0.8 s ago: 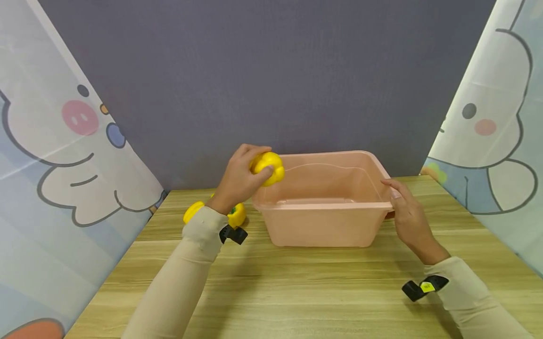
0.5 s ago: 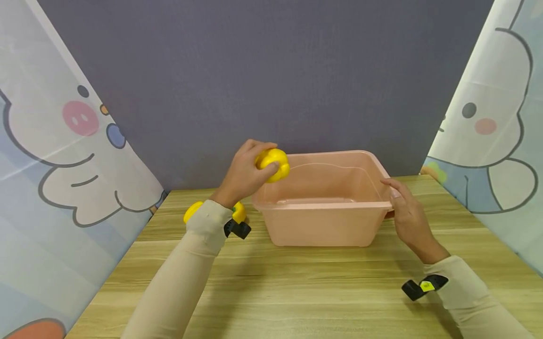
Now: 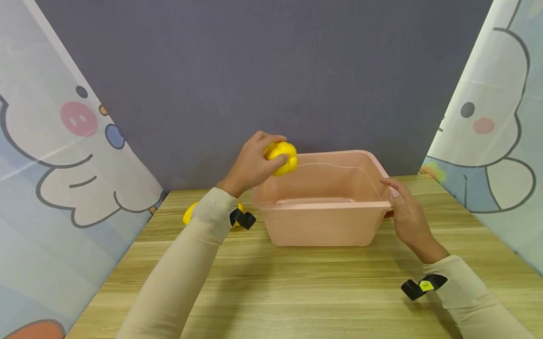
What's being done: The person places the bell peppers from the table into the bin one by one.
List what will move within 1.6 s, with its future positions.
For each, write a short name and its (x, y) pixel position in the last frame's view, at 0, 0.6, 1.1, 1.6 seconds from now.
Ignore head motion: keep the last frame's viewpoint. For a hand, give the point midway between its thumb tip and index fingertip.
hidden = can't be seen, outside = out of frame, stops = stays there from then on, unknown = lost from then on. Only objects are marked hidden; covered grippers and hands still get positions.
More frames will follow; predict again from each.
yellow bell pepper: (282, 158) (291, 151) (299, 147) (303, 147)
left hand: (286, 147) (295, 137) (305, 134) (309, 135)

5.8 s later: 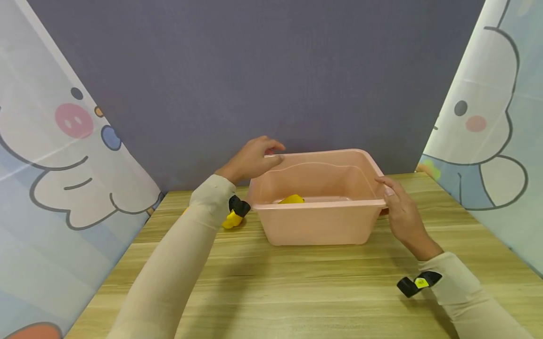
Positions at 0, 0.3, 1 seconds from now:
left hand: (283, 153) (275, 155) (267, 161)

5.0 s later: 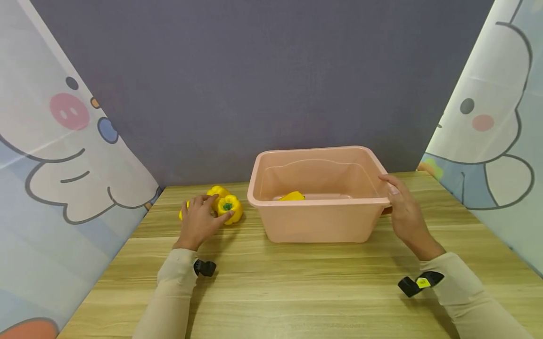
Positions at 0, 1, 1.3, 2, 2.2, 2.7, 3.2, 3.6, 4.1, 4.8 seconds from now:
yellow bell pepper: (229, 209) (229, 208) (229, 208) (229, 209) (229, 209) (228, 207) (228, 204) (229, 200) (230, 196) (231, 191)
left hand: (221, 206) (226, 208) (225, 209) (226, 209) (226, 210) (226, 208) (226, 204) (226, 201) (227, 196) (227, 190)

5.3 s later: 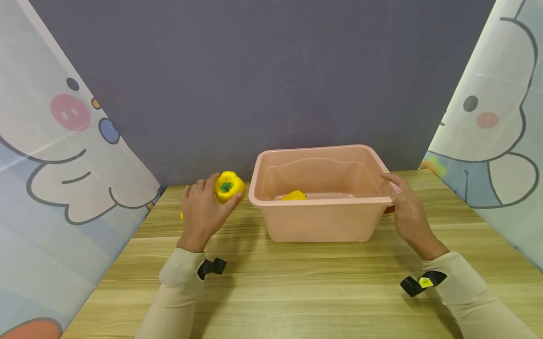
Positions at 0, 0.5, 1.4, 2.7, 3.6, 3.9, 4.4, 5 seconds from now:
yellow bell pepper: (229, 187) (227, 182) (233, 168) (254, 156) (276, 151) (282, 151) (290, 149) (301, 147)
left hand: (225, 186) (223, 180) (228, 163) (250, 150) (273, 143) (280, 142) (288, 138) (301, 136)

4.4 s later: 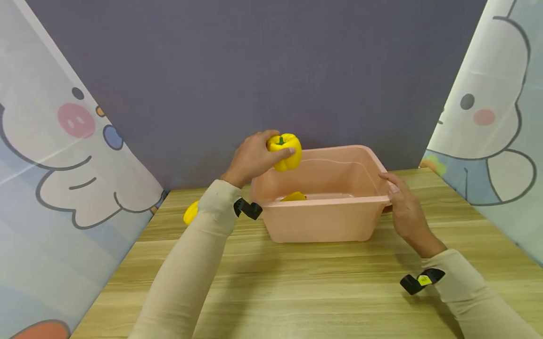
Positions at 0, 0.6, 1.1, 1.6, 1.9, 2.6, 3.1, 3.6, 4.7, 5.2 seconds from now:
yellow bell pepper: (285, 152) (296, 150) (305, 151) (309, 157) (309, 159) (332, 193) stops
left hand: (286, 141) (299, 138) (307, 140) (311, 147) (312, 150) (313, 155) (311, 150) (301, 149) (276, 150) (262, 157)

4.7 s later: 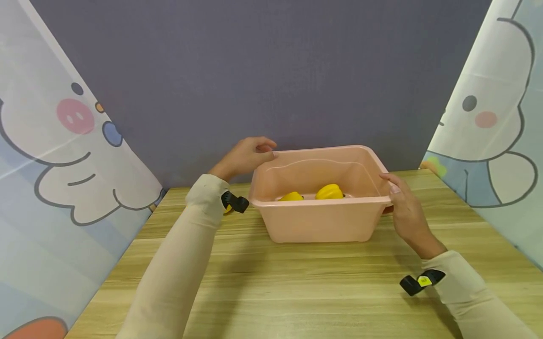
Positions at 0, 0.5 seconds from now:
left hand: (277, 149) (263, 156)

